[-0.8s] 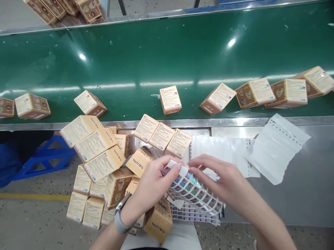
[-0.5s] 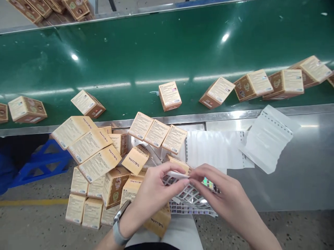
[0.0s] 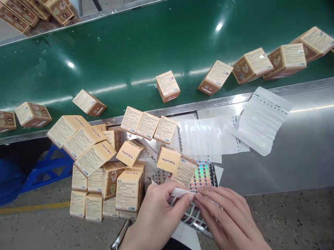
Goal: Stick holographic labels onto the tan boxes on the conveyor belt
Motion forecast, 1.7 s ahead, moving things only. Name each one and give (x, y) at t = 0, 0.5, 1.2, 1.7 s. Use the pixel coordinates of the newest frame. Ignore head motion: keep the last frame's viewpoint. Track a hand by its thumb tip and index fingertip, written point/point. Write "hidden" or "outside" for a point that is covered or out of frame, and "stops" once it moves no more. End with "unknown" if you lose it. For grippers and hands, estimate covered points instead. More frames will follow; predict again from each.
holographic label sheet: (191, 212) (189, 235) (163, 235) (164, 235)
tan box with open flap: (185, 171) (185, 171) (185, 192) (194, 187)
left hand: (190, 194)/(189, 205) outside outside outside
right hand: (201, 203)/(193, 198) (209, 193)/(209, 184) (184, 195)/(216, 186) (189, 197)/(218, 179)

